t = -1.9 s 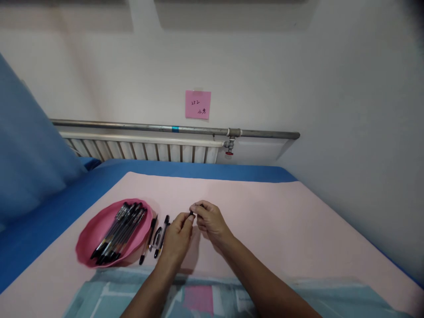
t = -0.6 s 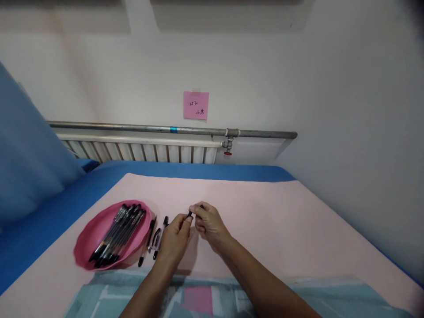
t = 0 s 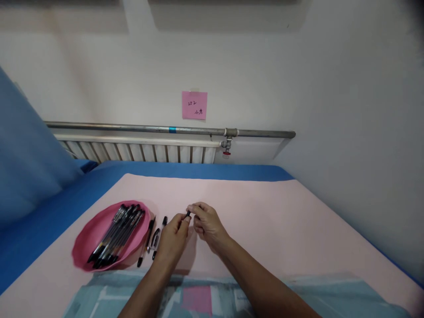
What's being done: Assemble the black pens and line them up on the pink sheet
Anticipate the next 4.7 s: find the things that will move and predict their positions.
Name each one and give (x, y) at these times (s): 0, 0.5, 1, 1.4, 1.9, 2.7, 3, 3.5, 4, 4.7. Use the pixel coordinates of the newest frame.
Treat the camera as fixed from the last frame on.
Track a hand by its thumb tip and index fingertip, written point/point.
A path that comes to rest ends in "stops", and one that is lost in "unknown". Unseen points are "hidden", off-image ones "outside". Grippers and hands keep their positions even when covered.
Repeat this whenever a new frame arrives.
black pen with clear barrel: (185, 220) (189, 224) (186, 224) (188, 227) (188, 243) (188, 247) (191, 248) (175, 246) stops
thin ink refill: hidden (199, 211) (196, 215) (193, 212) (198, 231) (199, 235) (200, 239) (191, 242) (187, 245) (185, 249)
clear pen cap with black clip: hidden hidden hidden hidden hidden (201, 212) (200, 214) (192, 220) (187, 231) (186, 232)
left hand: (190, 218)/(192, 224) (193, 224)/(194, 233) (195, 220)/(189, 230) (196, 224)/(189, 234) (193, 226)/(189, 239) (180, 229)/(178, 234) (191, 245)/(187, 247) (178, 237)/(173, 246) (169, 231)/(164, 239) (178, 242)/(174, 254)
right hand: (190, 206)/(193, 208) (208, 193)/(209, 195) (200, 200)/(203, 202) (200, 203)/(202, 205) (196, 210)/(198, 209) (196, 216)/(195, 215) (195, 217)/(194, 217) (189, 222)/(188, 222) (184, 233)/(184, 233) (183, 235)/(183, 233)

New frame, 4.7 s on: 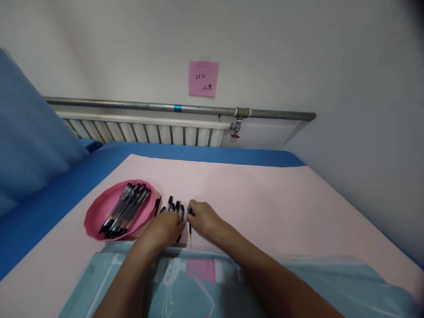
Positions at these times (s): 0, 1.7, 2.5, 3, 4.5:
left hand: (184, 220)/(180, 231) (177, 222)/(175, 230) (169, 218)/(167, 223) (170, 216)/(168, 223) (172, 215)/(168, 221)
right hand: (189, 214)/(188, 212) (192, 209)/(189, 210) (196, 215)/(190, 215) (195, 218)/(189, 222) (193, 216)/(191, 214)

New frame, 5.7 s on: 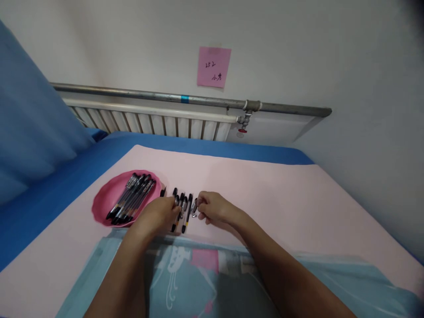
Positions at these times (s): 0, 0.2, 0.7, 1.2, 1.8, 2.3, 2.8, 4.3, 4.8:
black pen with clear barrel: hidden hidden hidden hidden hidden (141, 183) (214, 212) (211, 203) (211, 208)
clear pen cap with black clip: hidden hidden hidden hidden hidden (145, 173) (222, 191) hidden (227, 187)
left hand: (178, 223)/(174, 216) (178, 208)/(173, 212) (179, 203)/(176, 210) (145, 191)/(144, 192) (143, 191)/(139, 186) (147, 180)/(148, 181) (224, 197)/(222, 201) (218, 199)/(216, 208) (220, 196)/(216, 207)
right hand: (200, 211)/(197, 208) (198, 211)/(196, 208) (201, 207)/(198, 204) (205, 201)/(202, 198) (205, 201)/(200, 199) (205, 208)/(202, 210) unknown

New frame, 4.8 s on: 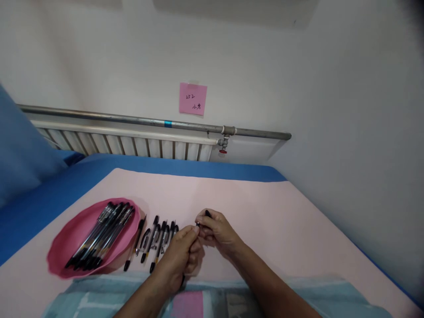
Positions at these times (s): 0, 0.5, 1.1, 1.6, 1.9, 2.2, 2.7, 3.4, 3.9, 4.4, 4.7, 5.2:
black pen with clear barrel: (192, 239) (191, 234) (190, 234) (190, 234) (190, 233) (190, 232) (188, 233) (190, 234) (191, 236) (192, 254) (188, 249) (181, 253)
thin ink refill: hidden hidden hidden hidden hidden hidden hidden hidden hidden (226, 206) (204, 228) (193, 245)
clear pen cap with black clip: (207, 214) (208, 217) (208, 217) (209, 217) (208, 217) (207, 216) (208, 216) (208, 214) (209, 215) (247, 196) (217, 206) (204, 217)
left hand: (200, 225)/(198, 237) (198, 226)/(198, 236) (198, 225)/(197, 235) (199, 226)/(197, 237) (198, 226)/(197, 237) (198, 225)/(196, 237) (197, 226)/(196, 236) (197, 227)/(197, 237) (198, 228)/(198, 237) (204, 234)/(203, 243) (195, 227)/(197, 235) (185, 225)/(185, 226)
right hand: (196, 218)/(200, 221) (195, 215)/(201, 222) (193, 218)/(199, 222) (194, 217)/(200, 221) (194, 216)/(198, 220) (194, 217)/(196, 218) (194, 217)/(198, 220) (197, 213)/(200, 217) (197, 218)/(200, 215) (233, 195)/(237, 196) (207, 209)/(210, 208) (197, 220)/(196, 219)

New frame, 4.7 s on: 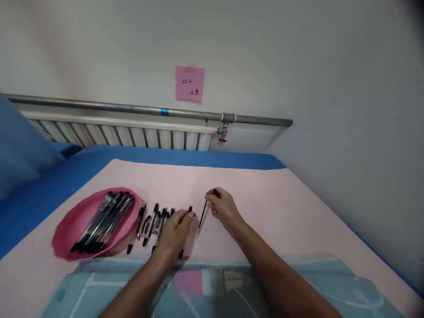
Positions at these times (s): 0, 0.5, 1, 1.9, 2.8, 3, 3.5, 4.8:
thin ink refill: (203, 214) (192, 229) (191, 233) (182, 235) stops
clear pen cap with black clip: (215, 193) (203, 204) (200, 206) (192, 223) (190, 226) (190, 227) (193, 216) (185, 223)
left hand: (194, 212)/(195, 220) (183, 211)/(184, 212) (167, 204)/(169, 205) (166, 205)/(168, 208) (167, 207)/(169, 211) (168, 208)/(170, 212) (168, 209)/(169, 213) (156, 204)/(158, 207)
right hand: (205, 196)/(208, 195) (195, 207)/(195, 206) (193, 209)/(190, 209) (188, 230)/(184, 231) (187, 233)/(184, 235) (188, 235)/(183, 236) (190, 222)/(185, 214) (192, 226)/(186, 224)

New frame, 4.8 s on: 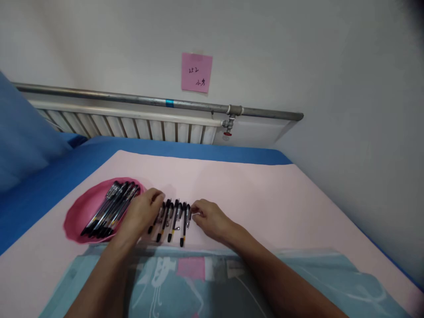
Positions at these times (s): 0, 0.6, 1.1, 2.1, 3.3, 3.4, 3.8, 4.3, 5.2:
black pen with clear barrel: hidden hidden (126, 185) (201, 221) (193, 218) (193, 217) (192, 215) (193, 214) (193, 210)
left hand: (161, 194)/(163, 197) (127, 195)/(126, 197) (132, 180)/(133, 182) (206, 203)/(205, 216) (201, 202)/(200, 210) stops
right hand: (196, 216)/(189, 215) (201, 205)/(197, 204) (201, 203)/(197, 204) (213, 182)/(207, 187) (199, 192)/(200, 196) stops

